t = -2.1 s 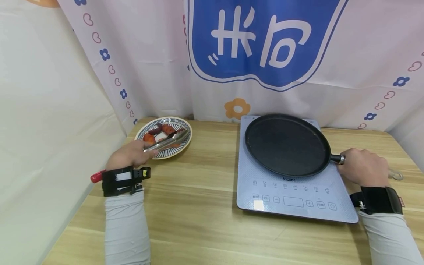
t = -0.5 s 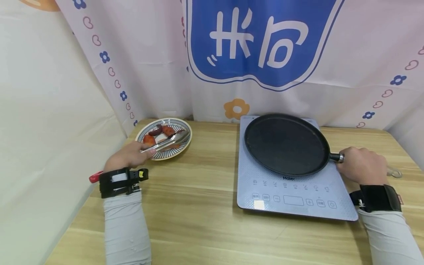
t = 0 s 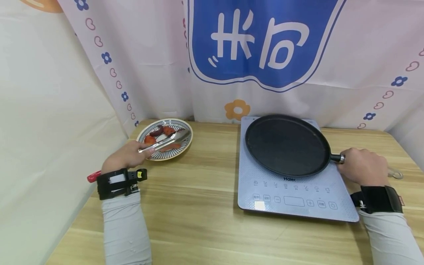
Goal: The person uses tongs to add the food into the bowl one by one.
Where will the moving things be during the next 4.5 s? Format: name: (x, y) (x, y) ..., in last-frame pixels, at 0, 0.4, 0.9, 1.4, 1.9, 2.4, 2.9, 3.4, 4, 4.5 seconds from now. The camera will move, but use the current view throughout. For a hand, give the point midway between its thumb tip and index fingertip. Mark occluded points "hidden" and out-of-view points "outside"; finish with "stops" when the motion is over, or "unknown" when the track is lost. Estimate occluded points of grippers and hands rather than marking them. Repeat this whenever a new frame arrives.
metal tongs with red handles: (142, 151) (142, 150) (143, 149) (143, 149) (145, 149) (146, 149) (148, 147) (150, 148) (152, 147) (155, 147)
round red-brown food piece: (182, 132) (182, 130) (183, 129) (185, 129) (187, 129) (188, 129) (192, 129) (194, 129) (197, 129) (200, 130)
left hand: (149, 152) (148, 151) (149, 149) (150, 149) (152, 148) (152, 147) (155, 148) (157, 148) (159, 148) (162, 149)

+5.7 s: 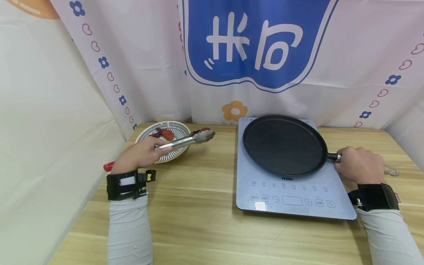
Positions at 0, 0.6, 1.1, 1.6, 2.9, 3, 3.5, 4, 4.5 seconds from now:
metal tongs with red handles: (161, 147) (165, 147) (169, 147) (173, 147) (178, 147) (178, 146) (181, 146) (186, 146) (189, 145)
round red-brown food piece: (205, 132) (209, 132) (214, 133) (218, 135) (224, 135) (224, 135) (227, 135) (232, 137) (236, 134)
left hand: (167, 151) (169, 151) (172, 151) (175, 152) (180, 151) (180, 151) (182, 150) (187, 152) (189, 151)

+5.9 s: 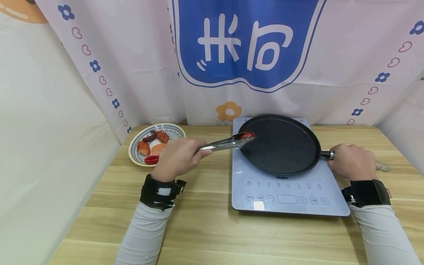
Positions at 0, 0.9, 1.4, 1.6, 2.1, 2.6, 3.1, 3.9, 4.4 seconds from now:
metal tongs with red handles: (201, 148) (207, 152) (211, 154) (212, 154) (211, 156) (212, 157) (214, 158) (212, 161) (211, 161)
round red-brown food piece: (247, 136) (251, 140) (254, 142) (254, 143) (254, 144) (255, 146) (259, 148) (261, 154) (261, 154)
left hand: (202, 154) (209, 158) (211, 160) (212, 161) (212, 162) (212, 164) (214, 165) stops

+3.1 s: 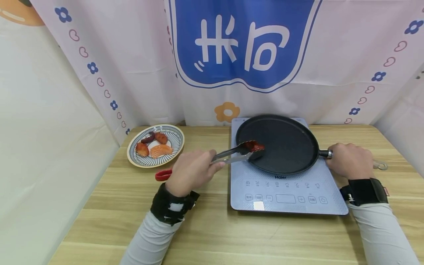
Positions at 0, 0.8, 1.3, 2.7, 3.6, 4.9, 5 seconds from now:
metal tongs with red handles: (213, 159) (211, 161) (209, 161) (198, 158) (186, 154) (164, 150) (162, 150)
left hand: (213, 166) (213, 168) (212, 168) (201, 163) (189, 159) (169, 153) (167, 153)

